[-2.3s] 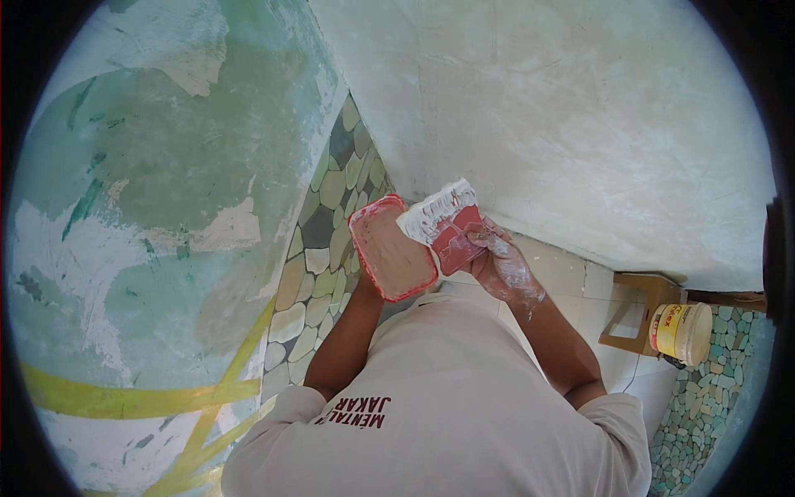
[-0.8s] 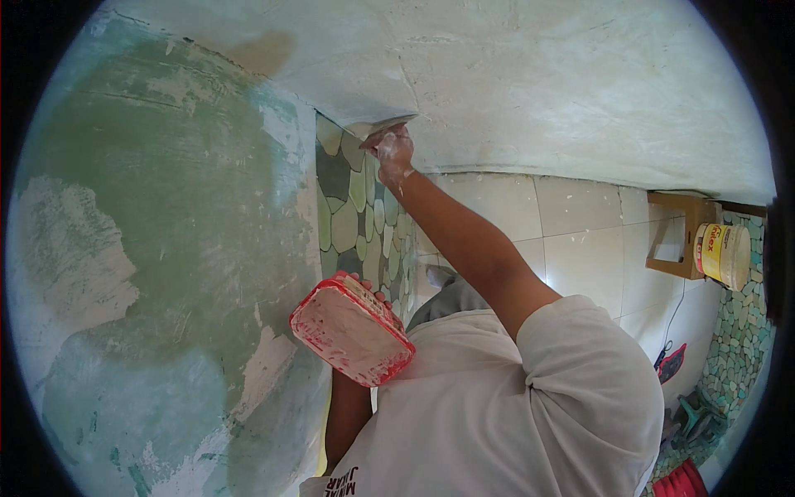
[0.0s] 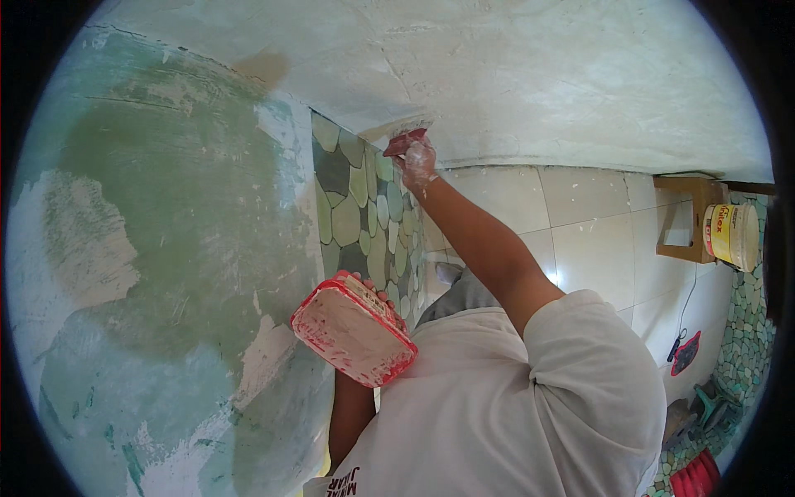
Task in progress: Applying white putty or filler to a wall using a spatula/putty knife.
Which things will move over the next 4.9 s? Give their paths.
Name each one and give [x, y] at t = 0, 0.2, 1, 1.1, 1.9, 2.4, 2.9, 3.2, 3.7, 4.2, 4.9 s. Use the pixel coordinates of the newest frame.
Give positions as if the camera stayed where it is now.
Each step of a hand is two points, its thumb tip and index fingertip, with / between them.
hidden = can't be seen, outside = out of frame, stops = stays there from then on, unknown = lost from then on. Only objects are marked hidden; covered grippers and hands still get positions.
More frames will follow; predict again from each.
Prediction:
red plastic putty tub: [353, 331] [356, 337] [365, 342] [365, 344] [353, 356] [334, 375] [340, 394] [337, 410] [416, 419] [555, 419] [621, 431]
red putty knife: [404, 138] [411, 137] [409, 135] [407, 145] [384, 132] [387, 131] [393, 151] [352, 293] outside [596, 467] [635, 487]
left hand: [323, 304]/[357, 277] [323, 312]/[352, 284] [334, 319]/[365, 288] [333, 323]/[366, 290] [320, 335]/[349, 305] [301, 356]/[330, 326] [308, 372]/[335, 351] [298, 392]/[314, 377] [348, 411]/[389, 393] [505, 435]/[548, 394] [592, 453]/[627, 412]
right hand: [406, 139]/[406, 130] [422, 142]/[417, 137] [410, 137]/[404, 130] [408, 139]/[403, 133] [380, 136]/[382, 129] [371, 140]/[373, 130] [394, 150]/[392, 144] [382, 298]/[372, 288] outside [604, 469]/[606, 465] [647, 479]/[647, 480]

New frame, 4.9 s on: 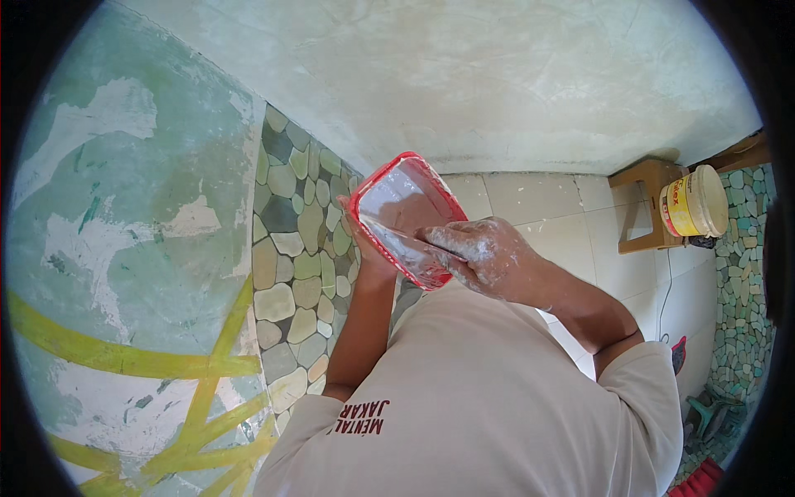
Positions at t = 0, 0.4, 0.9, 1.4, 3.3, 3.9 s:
red plastic putty tub: [405, 219] [396, 234] [371, 258] [365, 264] [379, 247] [385, 243]
red putty knife: [407, 247] [395, 265] [355, 297] [352, 304] [385, 226] [379, 249]
left hand: [341, 207]/[392, 184] [334, 227]/[385, 204] [299, 250]/[364, 225] [297, 261]/[355, 241] [307, 234]/[367, 195] [315, 237]/[371, 200]
right hand: [448, 256]/[428, 237] [439, 283]/[415, 259] [409, 313]/[375, 290] [409, 318]/[372, 298] [409, 265]/[405, 243] [410, 281]/[397, 258]

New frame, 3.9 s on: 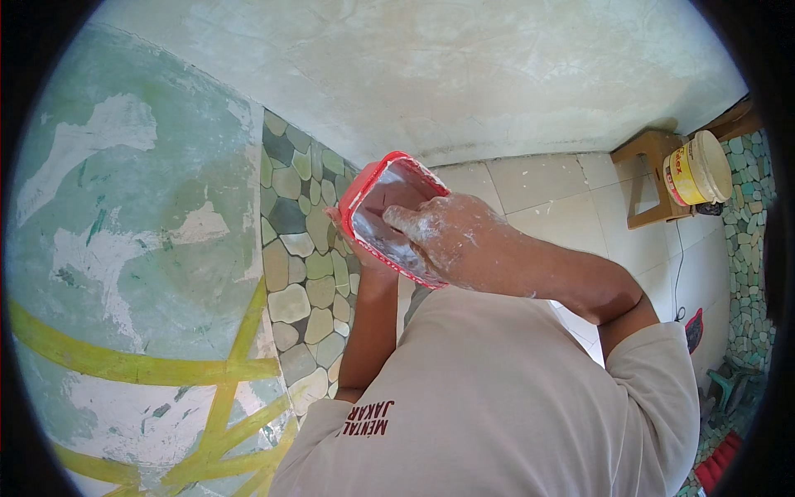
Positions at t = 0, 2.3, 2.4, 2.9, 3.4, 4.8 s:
red plastic putty tub: [395, 219] [390, 214] [390, 216] [390, 212] [387, 214] [267, 197]
red putty knife: [390, 216] [384, 213] [385, 211] [391, 186] [384, 204] [243, 159]
left hand: [325, 218]/[377, 178] [320, 217]/[372, 173] [321, 217]/[373, 174] [316, 212]/[367, 165] [317, 211]/[370, 167] [245, 195]/[263, 177]
right hand: [423, 246]/[408, 224] [422, 238]/[402, 216] [423, 238]/[403, 216] [422, 221]/[404, 194] [415, 232]/[400, 210] [249, 153]/[252, 149]

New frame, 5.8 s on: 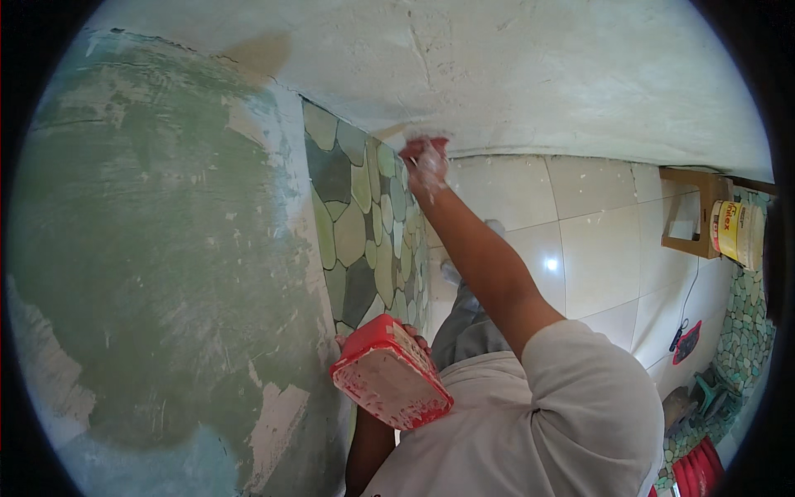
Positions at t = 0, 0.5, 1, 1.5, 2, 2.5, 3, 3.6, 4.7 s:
red plastic putty tub: [391, 373] [395, 368] [419, 374] [386, 439] [390, 448] [370, 466] [356, 450] [378, 384] [365, 390]
red putty knife: [422, 145] [408, 151] [375, 123] [400, 314] outside outside outside [406, 180] [333, 111]
left hand: [334, 340]/[401, 324] [336, 335]/[401, 318] [358, 343]/[427, 326] [326, 420]/[363, 405] [298, 436]/[345, 412] [276, 453]/[310, 442] [270, 448]/[297, 410] [306, 377]/[339, 339] [322, 363]/[343, 337]
right hand: [423, 137]/[422, 135] [408, 145]/[410, 141] [375, 124]/[373, 116] [430, 321]/[417, 310] outside outside outside [404, 177]/[395, 176] [343, 95]/[324, 97]

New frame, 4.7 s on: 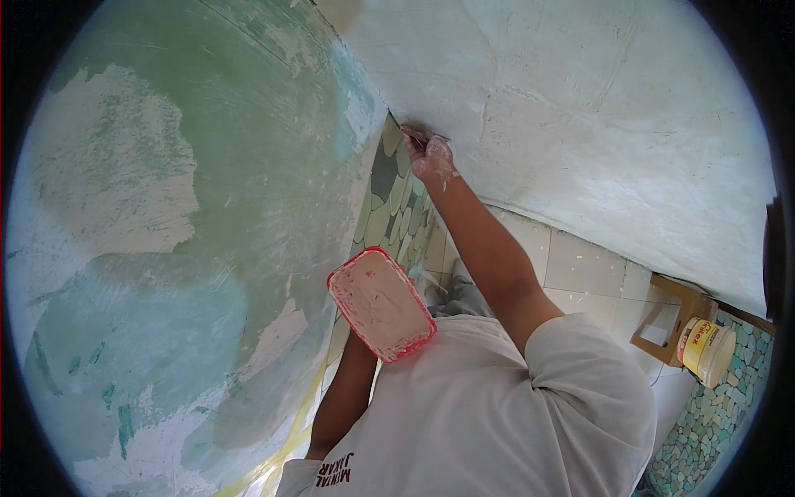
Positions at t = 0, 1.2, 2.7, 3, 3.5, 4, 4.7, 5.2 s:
red plastic putty tub: [381, 304] [372, 296] [365, 318] [363, 319] [369, 319] [380, 318] [377, 311] [399, 290]
red putty knife: [422, 135] [420, 137] [465, 167] [478, 149] [467, 174] [420, 136] [436, 153] [481, 274]
left hand: [362, 276]/[383, 265] [355, 267]/[377, 256] [344, 288]/[369, 275] [342, 291]/[370, 277] [348, 292]/[375, 278] [358, 291]/[387, 275] [355, 287]/[384, 268] [358, 265]/[394, 245]
right hand: [432, 129]/[422, 124] [428, 135]/[413, 131] [469, 165]/[455, 160] [486, 154]/[470, 146] [469, 175]/[457, 170] [421, 137]/[408, 134] [439, 152]/[430, 149] [530, 299]/[517, 283]

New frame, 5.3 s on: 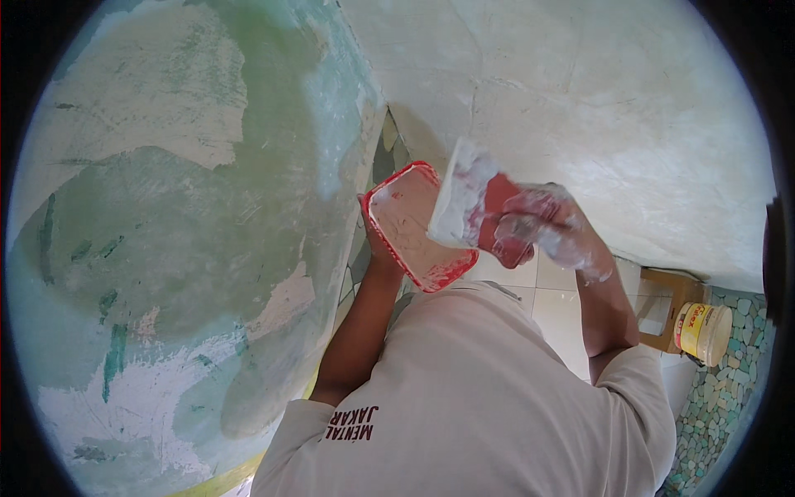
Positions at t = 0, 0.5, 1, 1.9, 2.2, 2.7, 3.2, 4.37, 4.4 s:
red plastic putty tub: [416, 227] [438, 222] [402, 215] [405, 241] [397, 257] [387, 260] [385, 252] [389, 243] [390, 242]
red putty knife: [479, 206] [473, 211] [430, 235] [493, 184] [473, 165] [472, 158] [450, 139] [441, 139] [440, 137]
left hand: [363, 197]/[409, 182] [363, 186]/[420, 162] [328, 190]/[379, 166] [368, 222]/[399, 207] [361, 235]/[391, 221] [356, 236]/[382, 223] [355, 230]/[381, 215] [368, 219]/[389, 207] [367, 219]/[389, 206]
right hand: [511, 224]/[497, 216] [494, 246]/[489, 229] [446, 262]/[439, 263] [500, 193]/[493, 191] [475, 164]/[467, 161] [473, 156]/[460, 151] [455, 142]/[442, 138] [445, 142]/[433, 139] [443, 142]/[432, 139]

